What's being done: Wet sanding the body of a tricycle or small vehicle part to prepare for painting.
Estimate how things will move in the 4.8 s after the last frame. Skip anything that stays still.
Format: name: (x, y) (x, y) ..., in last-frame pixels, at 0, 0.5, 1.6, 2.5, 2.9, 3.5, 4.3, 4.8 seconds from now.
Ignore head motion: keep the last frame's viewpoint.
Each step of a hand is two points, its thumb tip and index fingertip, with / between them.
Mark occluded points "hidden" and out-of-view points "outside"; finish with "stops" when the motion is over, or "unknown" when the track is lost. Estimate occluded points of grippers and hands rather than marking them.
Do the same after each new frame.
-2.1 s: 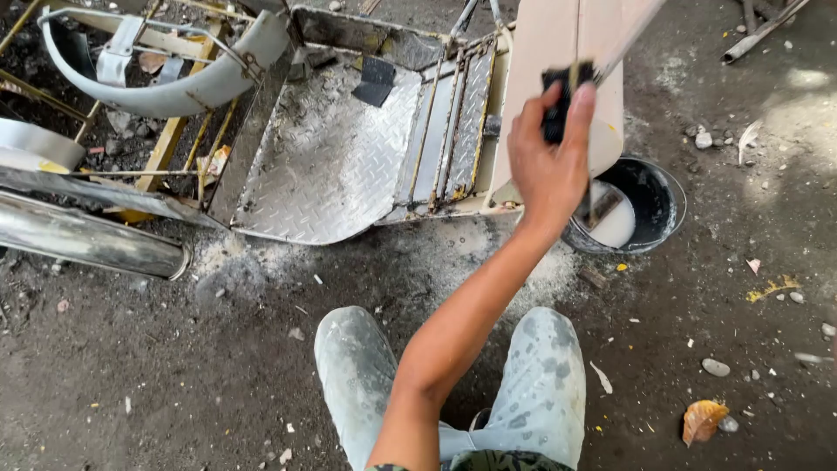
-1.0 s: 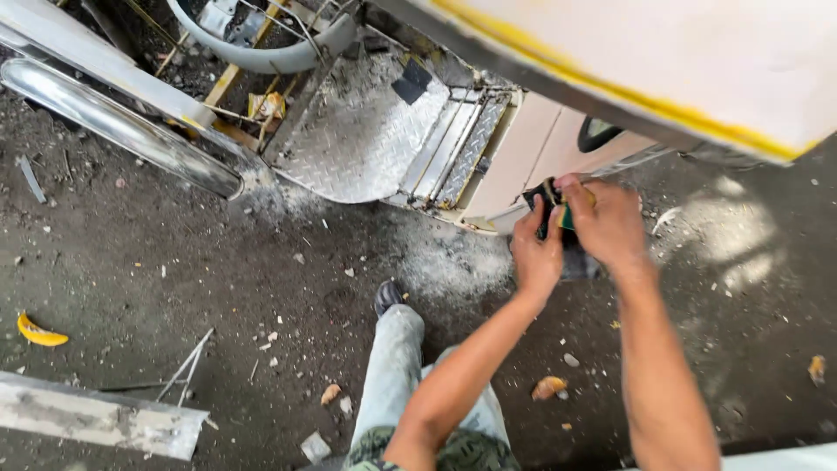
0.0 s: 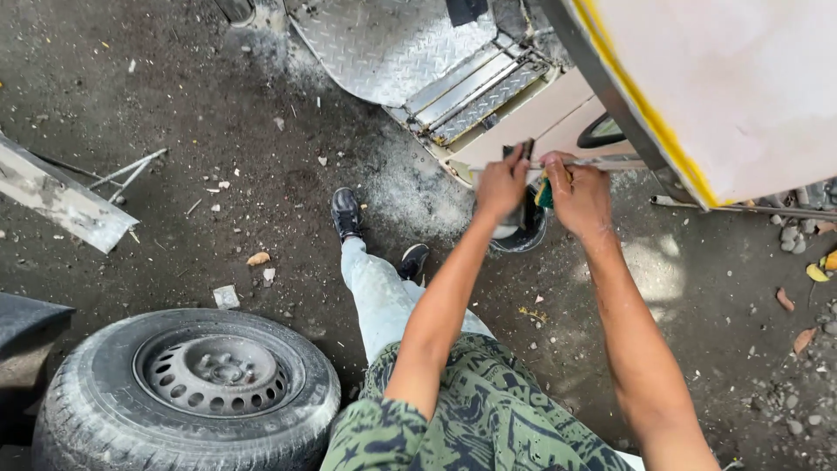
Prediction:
yellow and green sponge: (544, 194) (546, 201) (541, 204) (539, 193) (553, 199) (549, 205) (554, 208) (540, 212)
right hand: (550, 166)/(543, 173) (552, 165)/(547, 171) (546, 164)/(543, 168) (545, 163)/(541, 168) (536, 190)/(544, 166) (531, 204)/(544, 161) (533, 219)/(548, 160) (521, 220)/(543, 161)

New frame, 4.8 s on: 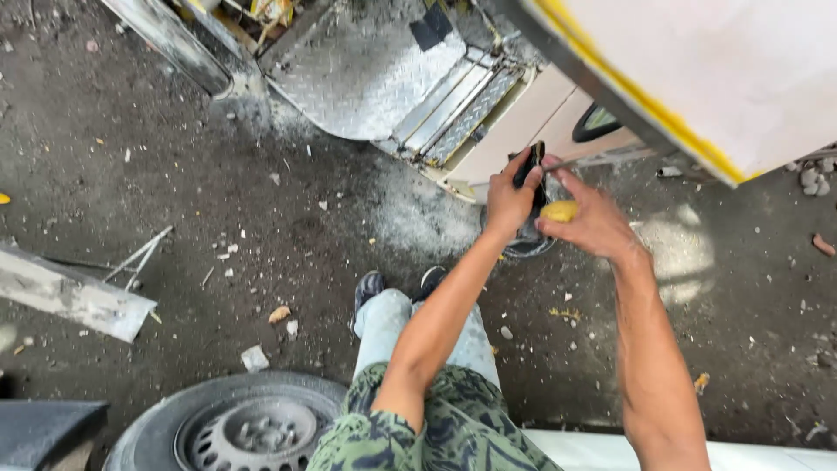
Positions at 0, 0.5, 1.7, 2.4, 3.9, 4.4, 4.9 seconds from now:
black sanding block with sandpaper: (531, 165) (520, 166) (515, 191) (493, 189) (460, 189) (481, 184) (460, 196)
yellow and green sponge: (560, 212) (562, 210) (556, 210) (548, 202) hidden hidden (564, 179)
left hand: (537, 166)/(525, 147) (533, 175)/(522, 150) (525, 191)/(523, 162) (510, 180)/(518, 161) (470, 193)/(468, 177) (487, 184)/(475, 165) (463, 193)/(450, 181)
right hand: (542, 225)/(551, 158) (545, 221)/(555, 161) (536, 211)/(549, 184) (528, 192)/(538, 185) unknown

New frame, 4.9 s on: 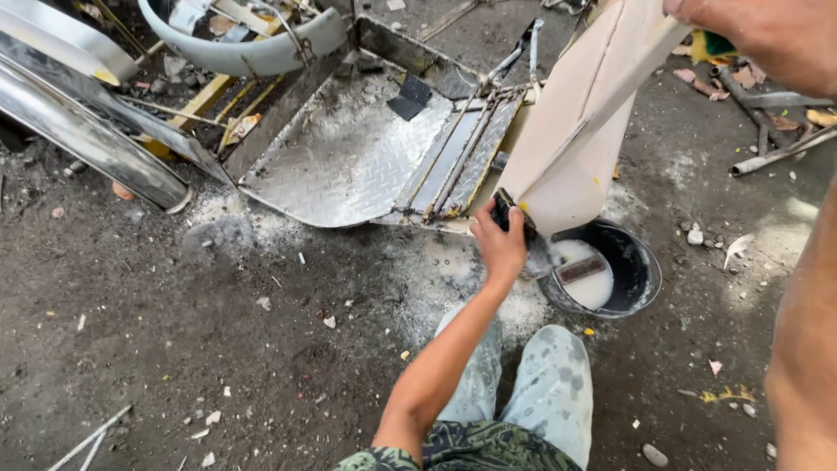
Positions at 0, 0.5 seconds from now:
black sanding block with sandpaper: (509, 213) (559, 150)
yellow and green sponge: (713, 44) (739, 13)
left hand: (512, 206)/(486, 199) (573, 145)/(543, 121)

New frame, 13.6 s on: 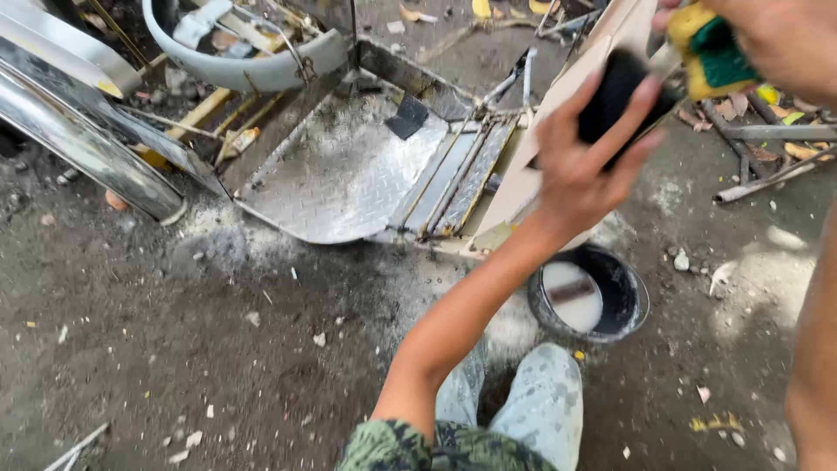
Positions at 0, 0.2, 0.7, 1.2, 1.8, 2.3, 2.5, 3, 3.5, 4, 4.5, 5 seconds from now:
black sanding block with sandpaper: (620, 102) (565, 153) (627, 84) (559, 163) (491, 192) (461, 192) (457, 197) (513, 226) (585, 285) (663, 262) (631, 293) (585, 315)
yellow and green sponge: (710, 52) (690, 46) (683, 51) (697, 61) (572, 128) (545, 159) (536, 169) (567, 211) (591, 244) (611, 271) (607, 288) (610, 284)
left hand: (627, 157)/(616, 116) (611, 167)/(600, 131) (642, 136)/(638, 99) (592, 177)/(579, 146) (517, 206)/(501, 174) (485, 202)/(466, 172) (481, 206)/(462, 177) (526, 242)/(505, 213) (553, 261)/(559, 251) (621, 267)/(617, 265) (617, 283)/(608, 278) (552, 324)/(546, 310)
right hand: outside/(666, 17) outside outside/(659, 14) (694, 35)/(681, 52) (531, 169)/(524, 149) (557, 140)/(542, 126) (505, 198)/(497, 190) (523, 239)/(522, 222) (597, 286)/(590, 263) (650, 279)/(671, 261) (629, 296)/(630, 281) (576, 314)/(571, 293)

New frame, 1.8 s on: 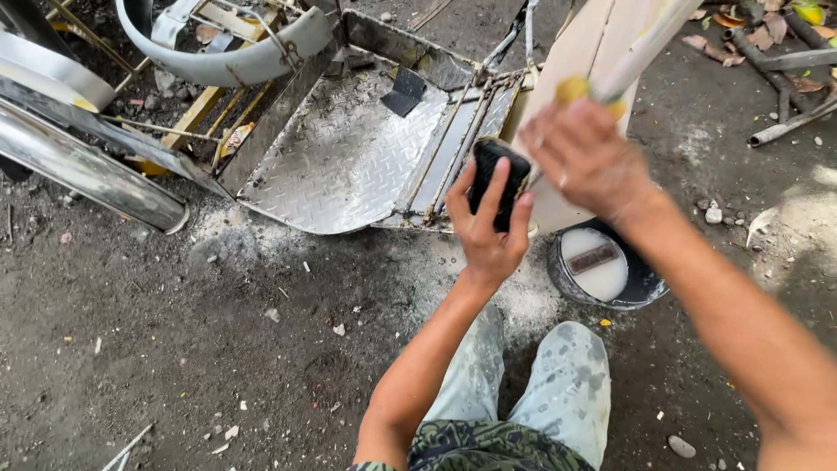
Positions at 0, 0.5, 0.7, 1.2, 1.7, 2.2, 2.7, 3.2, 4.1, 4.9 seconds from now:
black sanding block with sandpaper: (498, 182) (464, 184) (461, 189) (526, 215) (610, 267) (698, 229) (662, 258) (611, 282) (675, 268) (635, 251)
yellow and green sponge: (587, 97) (558, 133) (548, 144) (586, 185) (615, 215) (638, 240) (635, 255) (638, 252) (645, 246) hidden
left hand: (529, 193)/(507, 162) (493, 192)/(468, 162) (488, 196)/(464, 167) (542, 232)/(516, 201) (573, 244)/(579, 230) (650, 236)/(645, 233) (646, 249)/(635, 245) (576, 293)/(569, 279) (655, 252)/(663, 231) (584, 165)/(583, 174)
right hand: (541, 149)/(532, 126) (570, 115)/(551, 100) (515, 181)/(506, 172) (539, 224)/(536, 204) (625, 268)/(615, 241) (684, 249)/(707, 226) (660, 262)/(659, 245) (601, 282)/(595, 260) (679, 283)/(665, 263) (623, 273)/(623, 237)

